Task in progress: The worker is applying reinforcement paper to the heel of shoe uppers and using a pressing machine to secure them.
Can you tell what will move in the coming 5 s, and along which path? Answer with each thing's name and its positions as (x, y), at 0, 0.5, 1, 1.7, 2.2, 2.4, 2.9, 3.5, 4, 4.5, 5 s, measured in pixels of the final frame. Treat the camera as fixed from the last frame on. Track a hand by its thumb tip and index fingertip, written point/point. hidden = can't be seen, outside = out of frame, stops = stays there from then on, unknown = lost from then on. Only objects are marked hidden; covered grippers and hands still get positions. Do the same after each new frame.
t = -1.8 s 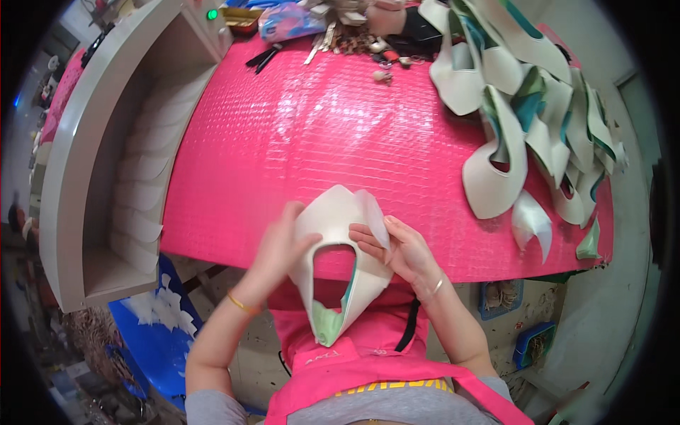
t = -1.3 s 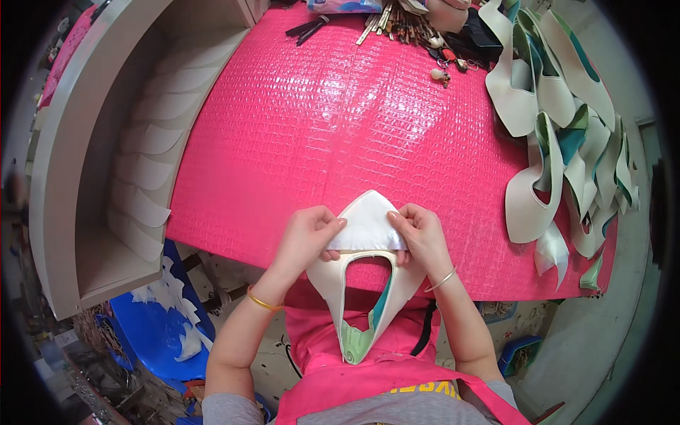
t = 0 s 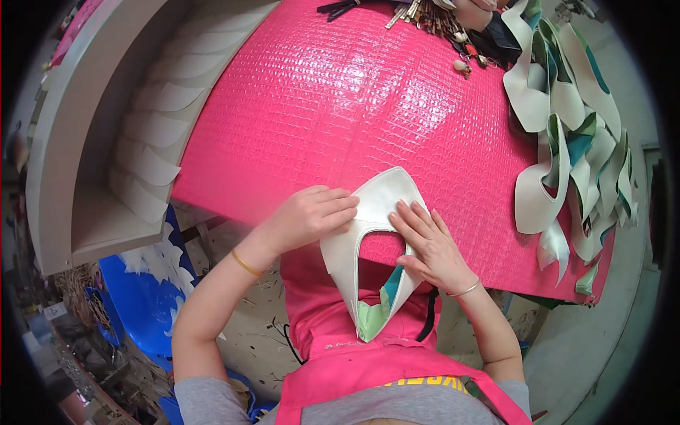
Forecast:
white shoe upper with green and teal lining: (374, 242) (375, 242) (385, 244) (403, 118) (402, 128) (400, 128) (402, 102) (393, 117) (457, 108) (460, 92) (492, 105)
triangular white toe reinforcement piece: (385, 198) (384, 195) (386, 190) (399, 76) (395, 95) (393, 94) (391, 64) (396, 76) (456, 66) hidden hidden
long white heel reinforcement strip: hidden hidden hidden hidden hidden hidden outside (540, 162) (534, 139) (526, 125) (535, 98)
left hand: (343, 219)/(353, 206) (331, 225)/(346, 209) (363, 228)/(371, 212) (361, 81)/(365, 66) (247, 26)/(249, 19) (248, 21)/(248, 19) outside (419, 216)/(401, 194) (495, 125)/(505, 143) (520, 111)/(513, 123) (560, 37)/(556, 72)
right hand: (397, 261)/(394, 216) (399, 248)/(396, 212) (396, 215)/(383, 185) (438, 90)/(430, 87) (453, 105)/(446, 97) (452, 106)/(446, 98) (406, 32)/outside (546, 177)/(541, 146) (525, 156)/(536, 119) (502, 160)/(538, 112) (487, 148)/(535, 120)

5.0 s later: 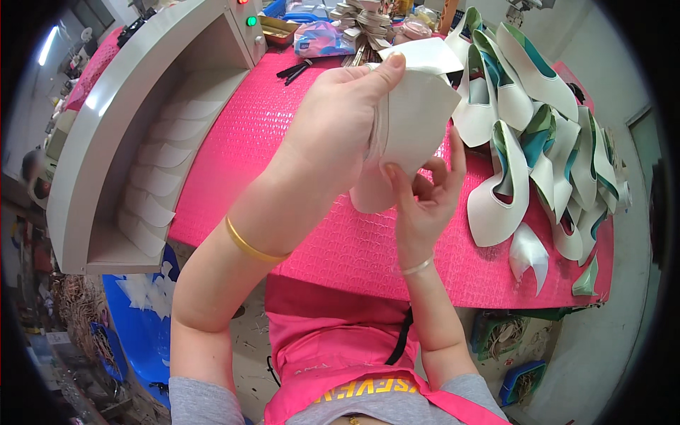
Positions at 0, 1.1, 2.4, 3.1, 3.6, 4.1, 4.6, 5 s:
white shoe upper with green and teal lining: (395, 133) (388, 171) (356, 166) (347, 140) (335, 171) (306, 162) (290, 141) (309, 177)
long white heel reinforcement strip: (414, 112) (399, 194) (349, 176) (343, 143) (340, 166) (296, 159) (256, 137) hidden
left hand: (396, 48)/(419, 80) (376, 242)/(381, 235) (310, 151)/(337, 159) (302, 144)/(323, 161) (327, 186)/(343, 185) (294, 200)/(297, 173) (265, 163)/(217, 156) (277, 166)/(276, 169)
right hand: (390, 170)/(441, 132) (400, 163)/(402, 156) (345, 218)/(341, 199) (359, 178)/(349, 184) (376, 164)/(348, 170) (303, 200)/(296, 171) (292, 182)/(292, 159) (284, 102)/(301, 119)

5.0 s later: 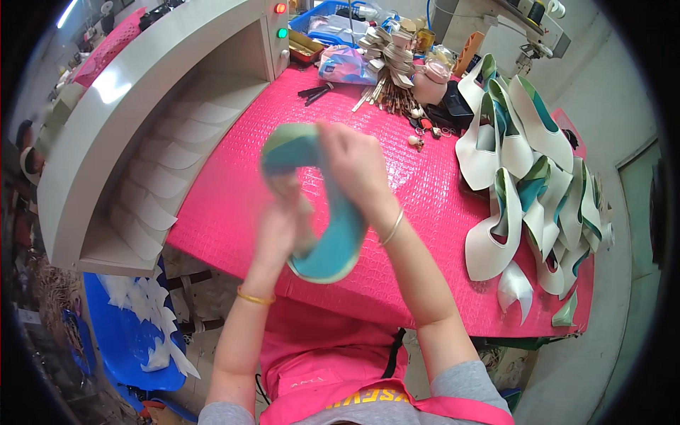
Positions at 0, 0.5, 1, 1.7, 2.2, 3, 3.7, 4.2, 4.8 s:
white shoe upper with green and teal lining: (324, 202) (348, 164) (353, 144) (368, 224) (364, 212) (379, 217) (373, 199) (364, 235) (350, 215)
left hand: (299, 187)/(293, 190) (273, 131)/(347, 121) (369, 224)/(375, 205) (322, 239)/(362, 240) (366, 235)/(369, 222) (338, 273)/(333, 227) (381, 227)/(377, 222) (358, 272)/(360, 266) (363, 243)/(351, 234)
right hand: (322, 127)/(330, 145) (348, 160)/(357, 139) (421, 129)/(402, 140) (377, 225)/(396, 219) (384, 247)/(367, 201) (416, 236)/(411, 233) (424, 223)/(418, 219) (394, 262)/(387, 253) (382, 246)/(385, 231)

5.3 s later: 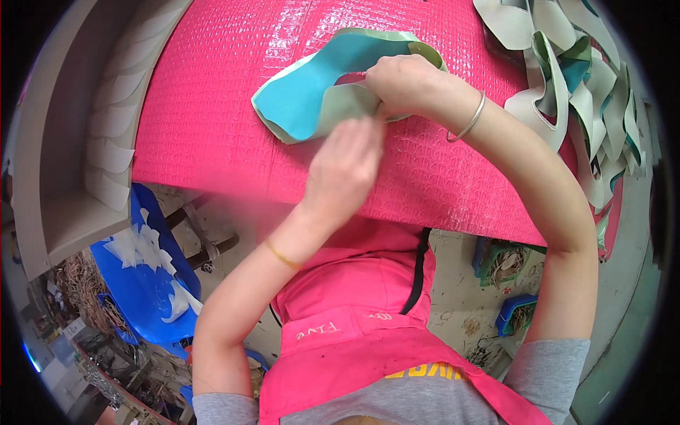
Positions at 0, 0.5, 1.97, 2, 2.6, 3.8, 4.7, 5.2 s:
white shoe upper with green and teal lining: (338, 85) (339, 86) (442, 60) (443, 59) (433, 67) (370, 78) (371, 71) (376, 80)
left hand: (373, 153)/(380, 124) (386, 153)/(390, 122) (418, 128)/(419, 123) (414, 130)/(414, 127) (423, 126)/(428, 102) (328, 169)/(333, 152) (363, 168)/(363, 138) (365, 171)/(363, 142)
right hand: (388, 116)/(388, 97) (396, 102)/(394, 90) (463, 94)/(445, 79) (463, 100)/(443, 84) (432, 90)/(421, 75) (355, 128)/(348, 116) (382, 127)/(371, 115) (378, 115)/(372, 96)

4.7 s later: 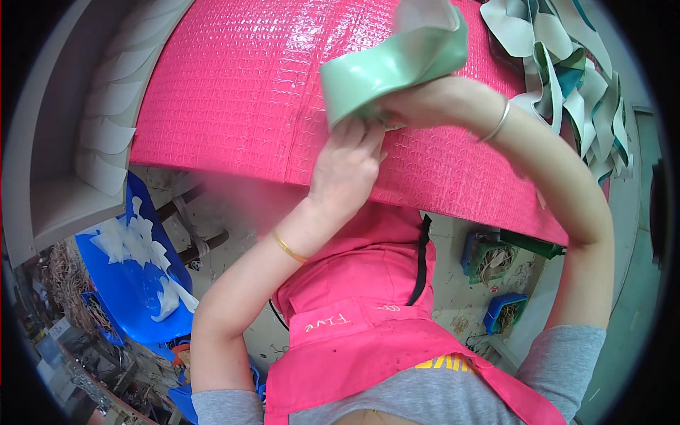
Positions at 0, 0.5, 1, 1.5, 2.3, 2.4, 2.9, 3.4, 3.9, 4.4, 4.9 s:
white shoe upper with green and teal lining: (391, 66) (396, 74) (397, 72) (409, 72) (428, 79) (427, 78) (422, 85) (401, 65) (394, 90) (414, 94) (440, 105)
left hand: (378, 156)/(380, 128) (380, 160)/(381, 131) (390, 157)/(394, 126) (415, 155)/(416, 119) (434, 146)/(436, 111) (440, 147)/(440, 108) (367, 157)/(368, 136) (332, 129)/(331, 112) (398, 182)/(408, 158) (429, 185)/(432, 151) (438, 193)/(435, 180)
right hand: (397, 119)/(385, 107) (395, 107)/(387, 90) (409, 112)/(397, 89) (420, 107)/(413, 94) (432, 91)/(425, 77) (440, 91)/(430, 74) (411, 154)/(404, 116) (378, 136)/(375, 94) (459, 181)/(458, 173) (458, 186)/(457, 175) (450, 212)/(458, 196)

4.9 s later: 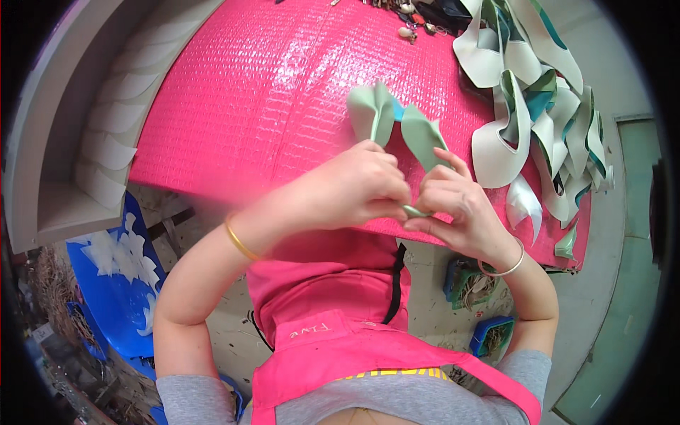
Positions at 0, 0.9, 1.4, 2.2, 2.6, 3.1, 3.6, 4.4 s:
white shoe upper with green and teal lining: (398, 138) (364, 115) (334, 142) (368, 179) (371, 189) (352, 159) (338, 162) (347, 185)
triangular white toe reinforcement piece: hidden hidden (329, 101) (354, 134) (363, 147) (352, 114) (349, 112) hidden
left hand: (397, 215)/(394, 203) (353, 139)/(371, 141) (266, 181)/(239, 135) (375, 105)/(357, 71) (332, 198)/(336, 192) (353, 236)/(352, 218) (356, 242)/(335, 240) (330, 220)/(322, 196)
right hand: (409, 232)/(416, 217) (406, 116)/(415, 84) (364, 174)/(367, 149) (381, 134)/(373, 129) (413, 175)/(408, 163) (370, 165)/(358, 138) (380, 165)/(346, 150) (324, 162)/(318, 152)

